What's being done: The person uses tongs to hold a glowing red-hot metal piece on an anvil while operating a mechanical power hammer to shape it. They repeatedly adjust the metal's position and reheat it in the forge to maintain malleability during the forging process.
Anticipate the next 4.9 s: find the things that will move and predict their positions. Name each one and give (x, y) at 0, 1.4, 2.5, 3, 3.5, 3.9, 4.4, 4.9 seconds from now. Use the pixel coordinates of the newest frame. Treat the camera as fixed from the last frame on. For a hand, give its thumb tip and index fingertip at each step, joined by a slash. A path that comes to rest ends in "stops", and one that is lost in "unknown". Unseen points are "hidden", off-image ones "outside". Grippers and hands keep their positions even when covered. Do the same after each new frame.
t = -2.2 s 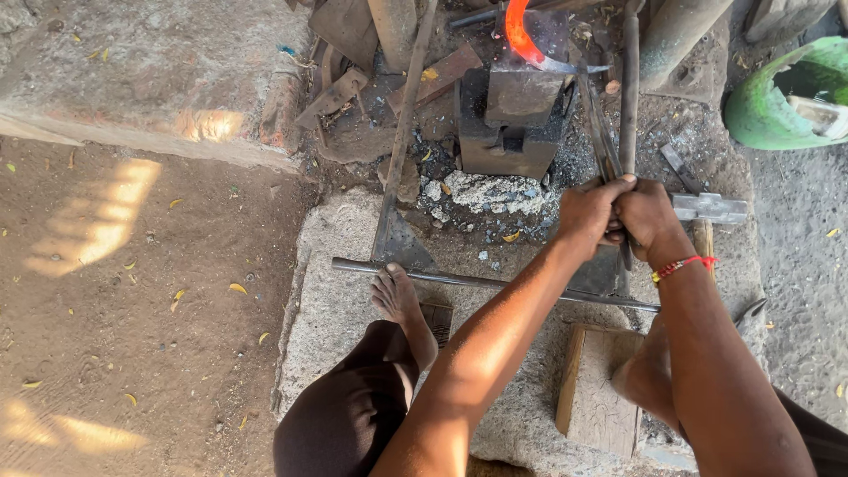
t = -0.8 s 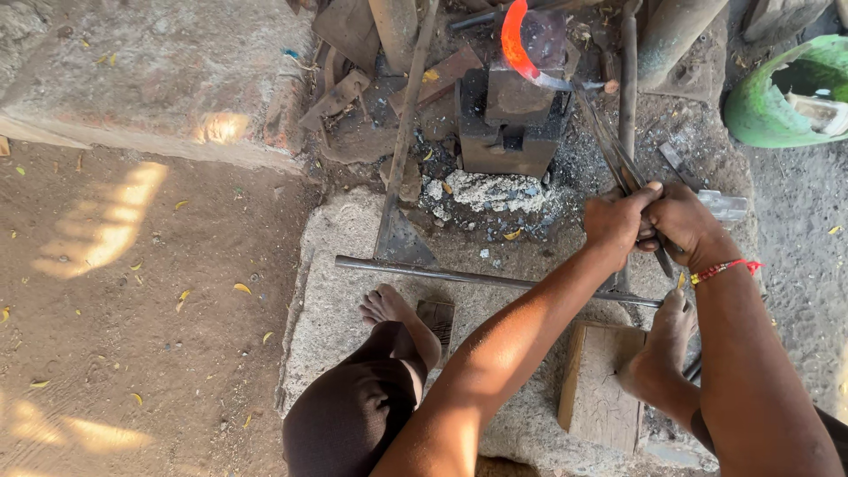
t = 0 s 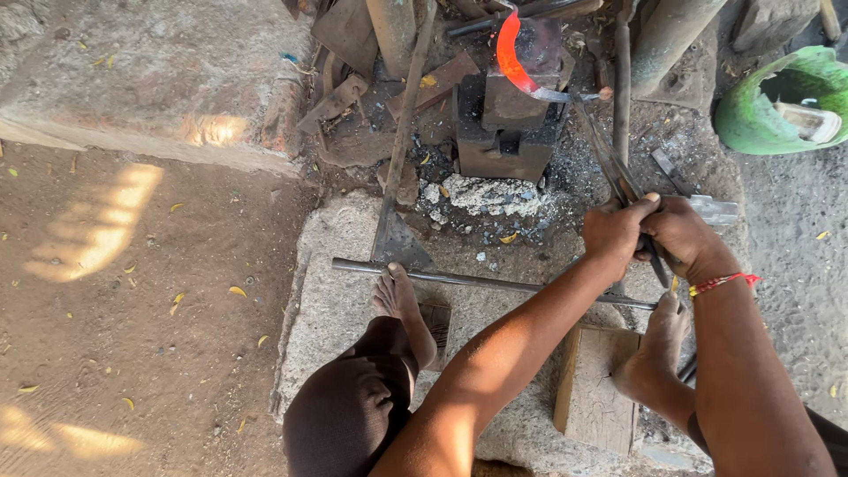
long metal tongs: (620, 180) (617, 171) (632, 175) (620, 169) (609, 167) (597, 163) (577, 154) (560, 148)
curved red-hot metal blade: (514, 69) (508, 65) (522, 62) (522, 57) (528, 70) (520, 63) (531, 41) (540, 40)
left hand: (655, 197)/(649, 212) (648, 184)/(643, 203) (666, 192)/(662, 213) (652, 182)/(646, 204) (636, 180)/(629, 202) (623, 174)/(618, 197) (590, 169)/(580, 193) (563, 165)/(555, 185)
right hand: (633, 223)/(626, 221) (631, 213)/(625, 211) (646, 219)/(642, 216) (632, 208)/(631, 211) (617, 202)/(614, 207) (606, 197)/(604, 203) (573, 183)/(564, 190) (547, 177)/(540, 184)

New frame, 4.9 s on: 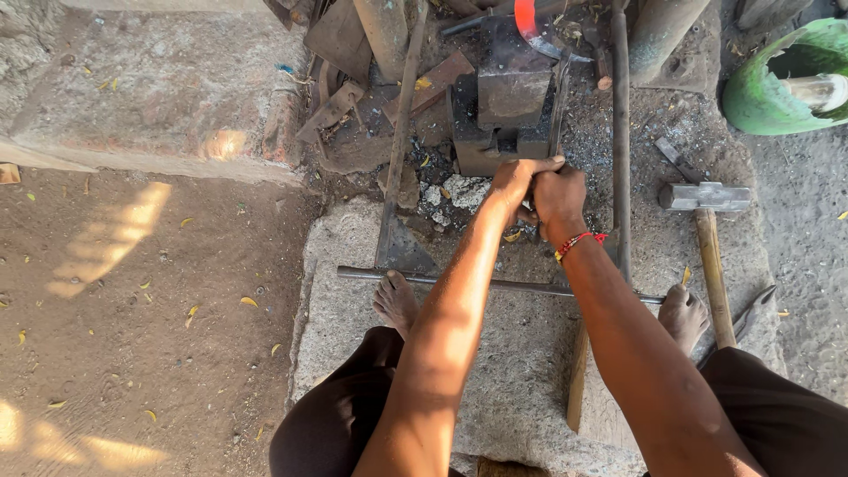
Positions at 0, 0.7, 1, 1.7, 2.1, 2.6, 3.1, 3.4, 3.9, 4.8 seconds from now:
long metal tongs: (556, 140) (576, 162) (597, 172) (628, 184) (607, 180) (579, 160) (566, 142) (563, 144) (585, 162) (626, 171)
curved red-hot metal blade: (529, 29) (529, 41) (532, 47) (528, 68) (539, 60) (544, 62) (523, 37) (520, 46) (520, 52) (521, 66)
left hand: (559, 159)/(553, 179) (587, 182)/(580, 204) (612, 191)/(604, 214) (659, 217)/(655, 237) (628, 210)/(622, 231) (588, 186)/(577, 209) (570, 167)/(568, 186) (569, 168)/(564, 189) (604, 189)/(594, 216) (663, 188)/(661, 213)
right hand: (545, 171)/(539, 178) (571, 196)/(566, 206) (597, 205)/(590, 212) (648, 234)/(640, 237) (610, 221)/(599, 226) (568, 199)/(561, 206) (554, 181)/(547, 191) (556, 183)/(547, 193) (587, 202)/(579, 212) (646, 214)/(638, 213)

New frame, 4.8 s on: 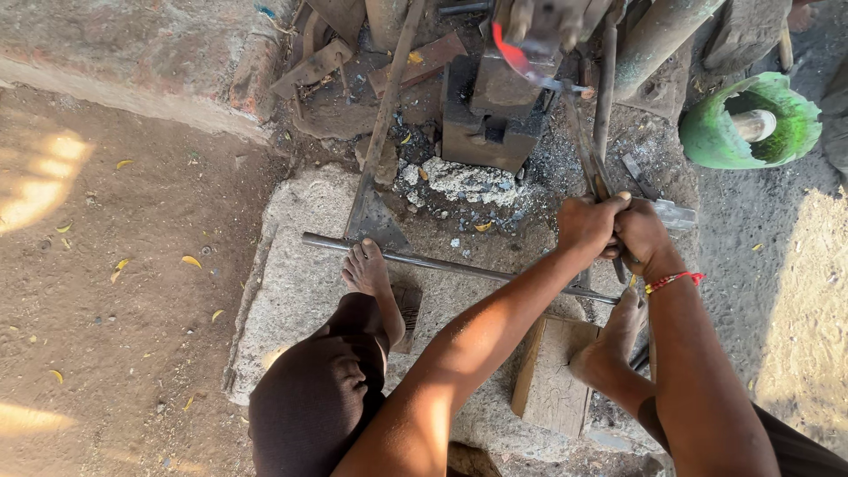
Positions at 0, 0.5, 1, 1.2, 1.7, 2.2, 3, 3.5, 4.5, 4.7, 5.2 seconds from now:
long metal tongs: (594, 175) (587, 171) (594, 174) (594, 176) (595, 176) (585, 170) (558, 169) (541, 170) (488, 137) (486, 139) (480, 133)
curved red-hot metal blade: (513, 56) (501, 48) (501, 47) (507, 47) (515, 46) (525, 55) (511, 52) (498, 44) (520, 31) (517, 40) (515, 43)
left hand: (625, 194)/(620, 217) (615, 188)/(611, 208) (621, 193)/(616, 215) (622, 194)/(617, 215) (625, 198)/(617, 221) (603, 196)/(590, 219) (574, 190)/(565, 206) (542, 170)/(537, 194) (523, 138)/(508, 162) (521, 142)/(514, 156) (512, 150)/(489, 160)
right hand: (604, 218)/(597, 216) (595, 210)/(590, 208) (602, 215)/(596, 212) (603, 216)/(597, 213) (604, 220)/(599, 215) (580, 210)/(575, 216) (556, 205)/(549, 206) (533, 216)/(529, 209) (496, 220)/(499, 224) (498, 216)/(493, 222) (480, 210)/(489, 223)

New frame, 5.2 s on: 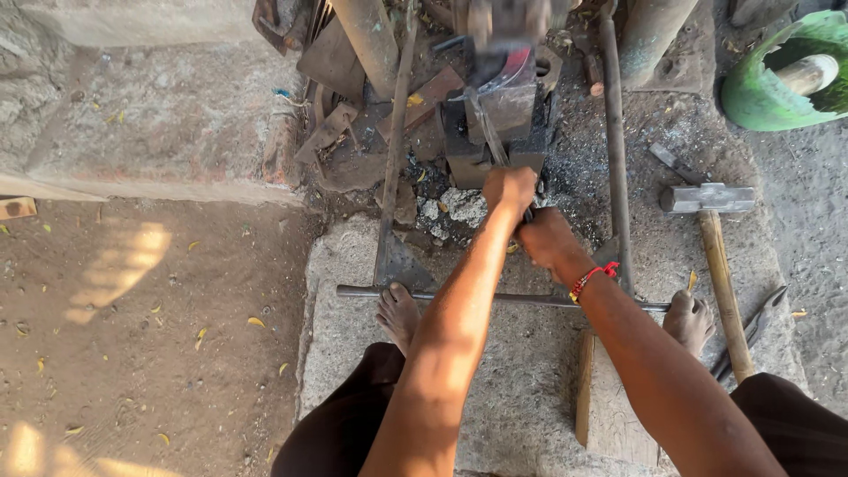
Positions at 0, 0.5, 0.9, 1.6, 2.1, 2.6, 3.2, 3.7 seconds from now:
long metal tongs: (500, 156) (504, 154) (510, 154) (504, 157) (502, 159) (496, 163) (493, 175) (489, 182)
curved red-hot metal blade: (515, 64) (525, 52) (541, 57) (529, 63) (529, 67) (525, 71) (537, 77) (537, 89)
left hand: (535, 166)/(516, 179) (525, 175)/(512, 178) (530, 177)/(520, 179) (530, 177)/(525, 186) (528, 181)/(526, 192) (524, 188)/(518, 195) (513, 197)/(505, 204) (510, 211)/(505, 219)
right hand: (514, 232)/(527, 243) (526, 238)/(531, 241) (527, 237)/(534, 242) (531, 239)/(541, 249) (528, 240)/(537, 249) (530, 250)/(529, 247) (510, 258)/(514, 259) (492, 259)/(497, 270)

